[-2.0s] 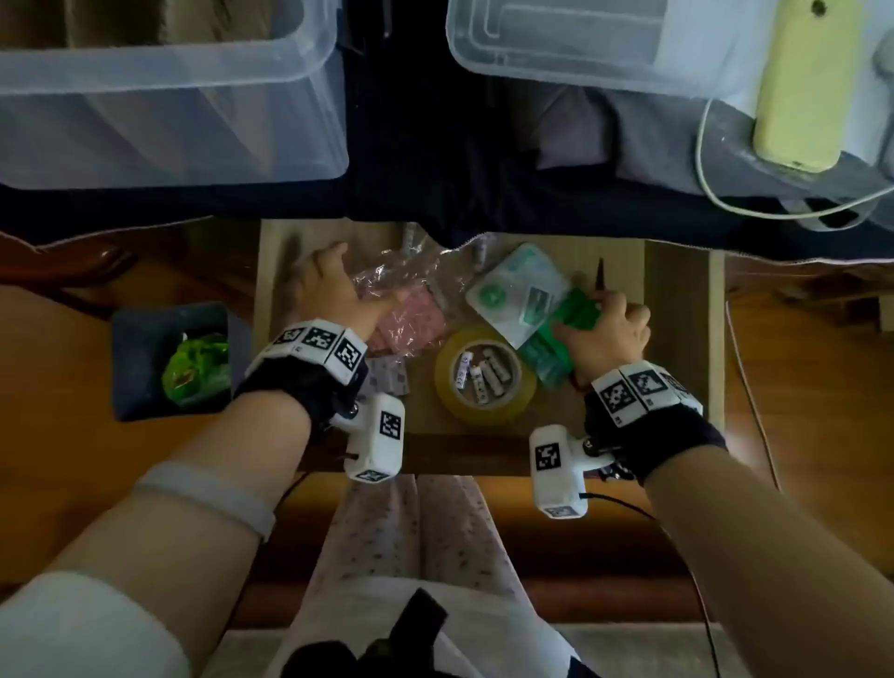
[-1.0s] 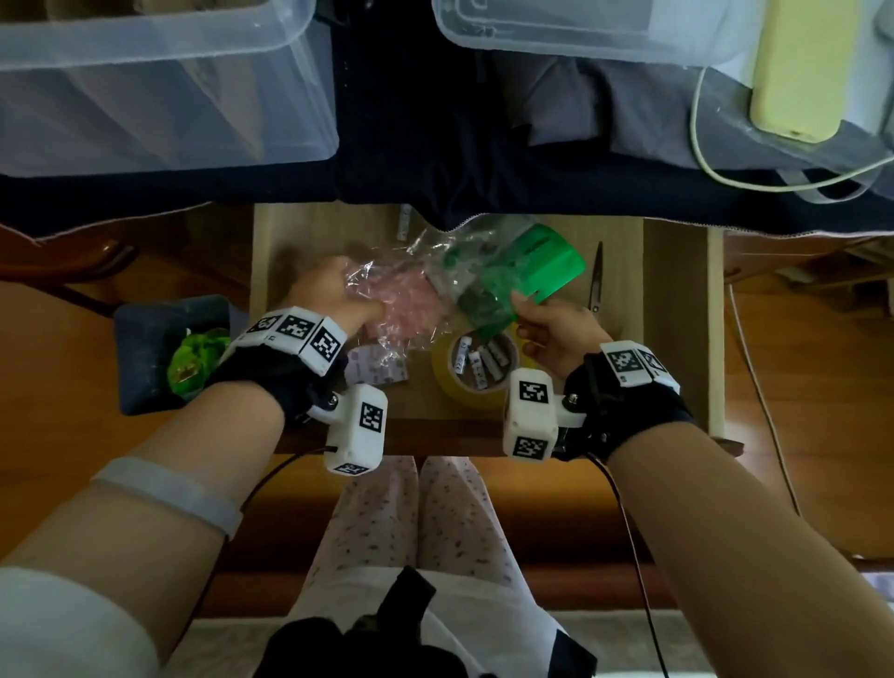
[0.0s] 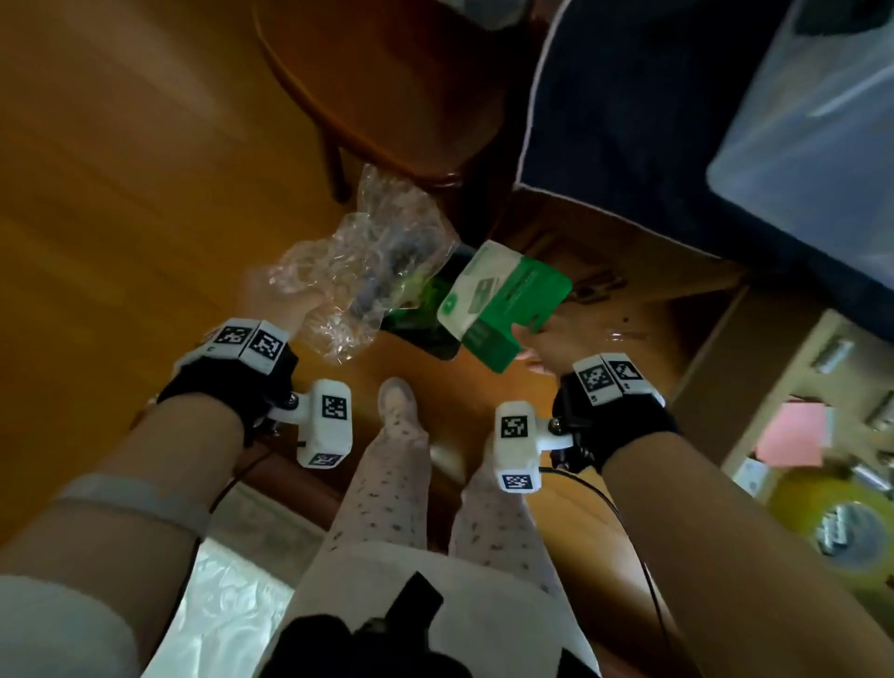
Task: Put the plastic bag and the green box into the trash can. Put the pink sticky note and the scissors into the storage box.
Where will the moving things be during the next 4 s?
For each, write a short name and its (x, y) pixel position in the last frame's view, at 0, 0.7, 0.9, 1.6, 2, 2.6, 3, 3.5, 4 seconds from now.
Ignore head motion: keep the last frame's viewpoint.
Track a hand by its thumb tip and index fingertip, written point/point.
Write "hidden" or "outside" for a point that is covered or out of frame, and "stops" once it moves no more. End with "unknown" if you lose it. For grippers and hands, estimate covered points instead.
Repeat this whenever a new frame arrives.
clear plastic bag: (366, 263) (440, 265) (422, 278) stops
green and white box: (503, 303) (435, 292) (434, 294) (449, 288) stops
pink sticky notes: (792, 435) (792, 435) (792, 435) (792, 435) (792, 435) (792, 435) (797, 433) (792, 419) (744, 476)
left hand: (331, 298)/(275, 273) (396, 296)/(407, 273) (385, 308)/(400, 292) (387, 269)/(393, 269) (559, 239)/(587, 244) (868, 474)/(862, 456) (806, 448)/(781, 379) (801, 431)/(760, 389) (760, 499)/(716, 431)
right hand: (508, 325)/(508, 331) (442, 313)/(446, 318) (445, 315)/(450, 309) (454, 279)/(445, 277) (621, 271)/(617, 261) outside (893, 519)/(888, 505) outside outside/(884, 547)

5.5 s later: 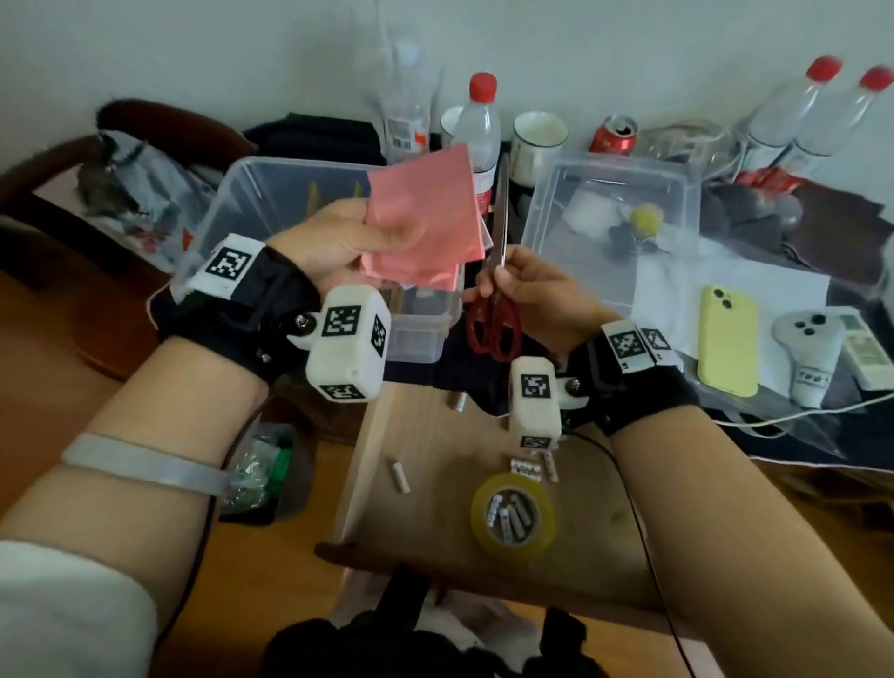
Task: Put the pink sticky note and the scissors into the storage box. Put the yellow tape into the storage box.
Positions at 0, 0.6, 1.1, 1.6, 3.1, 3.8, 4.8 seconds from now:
pink sticky notes: (423, 217) (369, 204) (349, 198) (351, 209) (362, 272) hidden hidden
red-handled scissors: (496, 280) (444, 245) (412, 337) stops
left hand: (431, 244)/(439, 225) (359, 202)/(362, 201) (341, 197)/(338, 189) (343, 207)/(342, 197) (369, 227)/(386, 225) (439, 248)/(453, 251) (489, 486)/(485, 479)
right hand: (480, 271)/(486, 269) (444, 204)/(440, 208) (415, 234)/(430, 256) (421, 259)/(435, 217) (370, 253)/(389, 257) (449, 272)/(447, 285) (527, 512)/(536, 481)

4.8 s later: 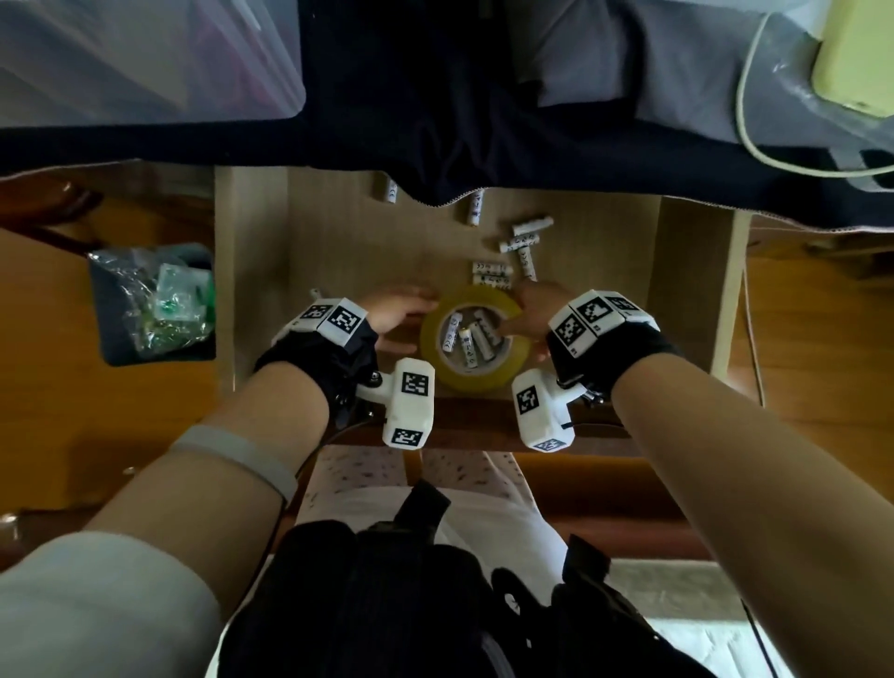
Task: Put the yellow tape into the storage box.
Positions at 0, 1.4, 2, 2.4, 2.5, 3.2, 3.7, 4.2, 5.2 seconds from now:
yellow tape roll: (475, 340) (331, 277) (328, 278) (342, 284) (340, 285) (360, 289) (293, 250) hidden outside
bunch of white batteries: (485, 308) (449, 342) (447, 369) (454, 375) (453, 375) (468, 381) (447, 260) hidden outside
left hand: (439, 308)/(438, 296) (302, 211)/(334, 248) (301, 206)/(325, 246) (317, 221)/(343, 253) (315, 220)/(341, 253) (334, 219)/(346, 254) (257, 98)/(303, 162) unknown
right hand: (494, 331)/(508, 288) (433, 346)/(450, 300) (468, 380)/(432, 357) (464, 379)/(439, 363) (461, 386)/(439, 375) (467, 402)/(454, 405) (443, 296)/(413, 283) unknown

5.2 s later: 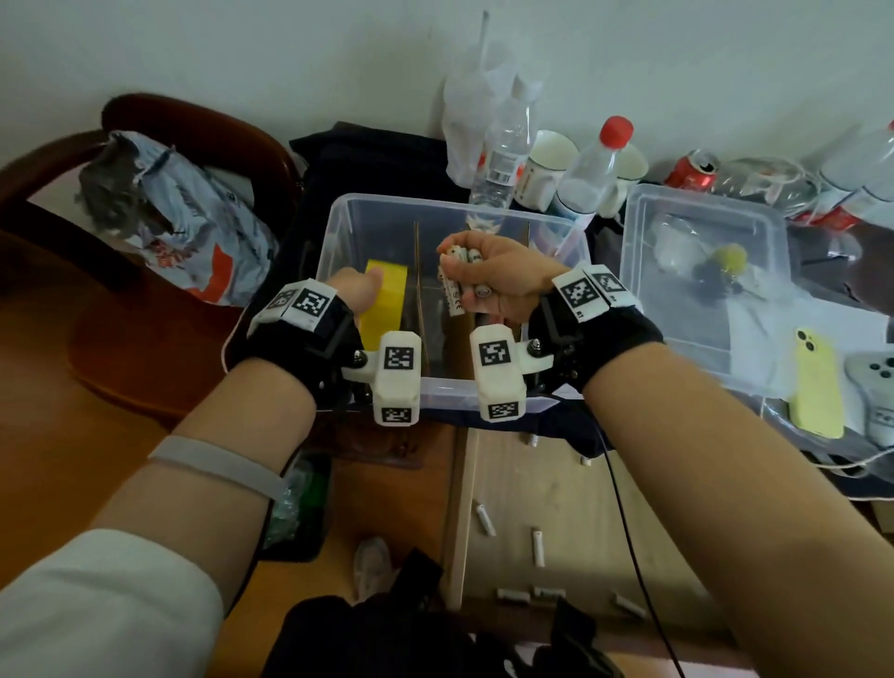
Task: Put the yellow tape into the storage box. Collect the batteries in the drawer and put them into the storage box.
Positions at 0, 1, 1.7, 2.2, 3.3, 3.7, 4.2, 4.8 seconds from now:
yellow tape roll: (383, 301) (376, 319) (376, 334) stops
bunch of white batteries: (460, 275) (438, 302) (447, 348) stops
handful of white batteries: hidden hidden hidden hidden (533, 580) (545, 598) (547, 602) (558, 574)
handful of white batteries: (630, 607) (630, 607) (630, 607) (630, 607) (627, 617) (593, 589) (574, 596) (602, 557)
left hand: (380, 262)/(366, 299) (392, 305)/(382, 265) (499, 277)/(516, 254) (619, 487)/(639, 487) (534, 589)/(515, 591) (543, 595)/(529, 595) (541, 603)/(531, 608) (550, 595)/(565, 597)
right hand: (443, 263)/(440, 252) (425, 308)/(413, 290) (515, 350)/(501, 350) (638, 524)/(630, 526) (626, 612)/(619, 615) (584, 587)/(569, 583) (582, 609)/(561, 602) (567, 569)/(598, 565)

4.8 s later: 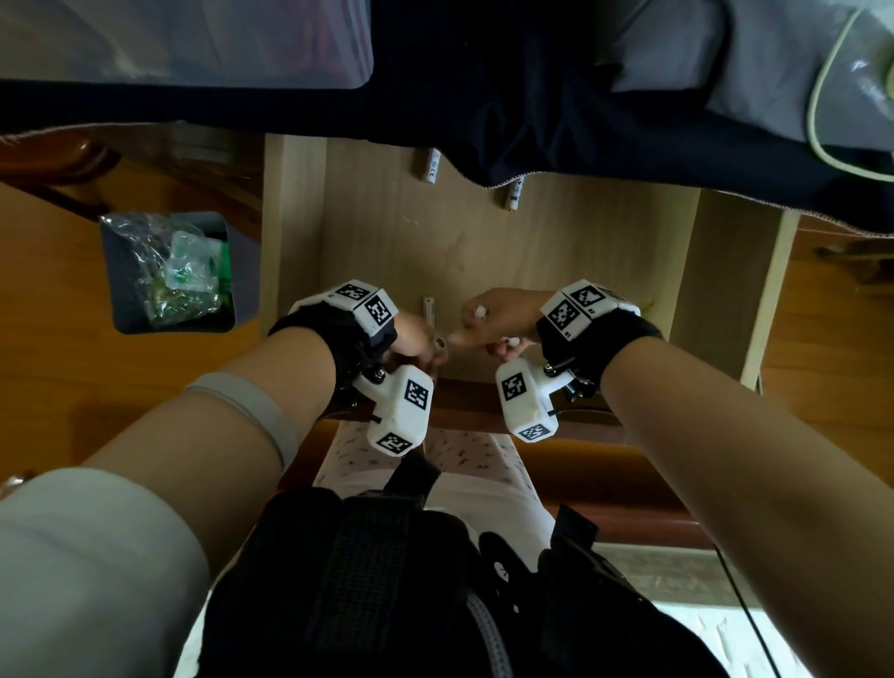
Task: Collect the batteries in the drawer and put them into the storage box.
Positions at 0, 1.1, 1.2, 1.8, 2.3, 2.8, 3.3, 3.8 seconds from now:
handful of white batteries: (437, 345) (377, 294) (381, 293) (406, 283) (427, 275) outside outside outside
handful of white batteries: (492, 326) (431, 322) (439, 316) (487, 289) (540, 259) hidden hidden outside
left hand: (426, 368)/(438, 370) (417, 249)/(391, 282) (413, 228)/(390, 260) unknown
right hand: (446, 341)/(483, 336) (425, 329)/(431, 316) (433, 329)/(438, 314) unknown

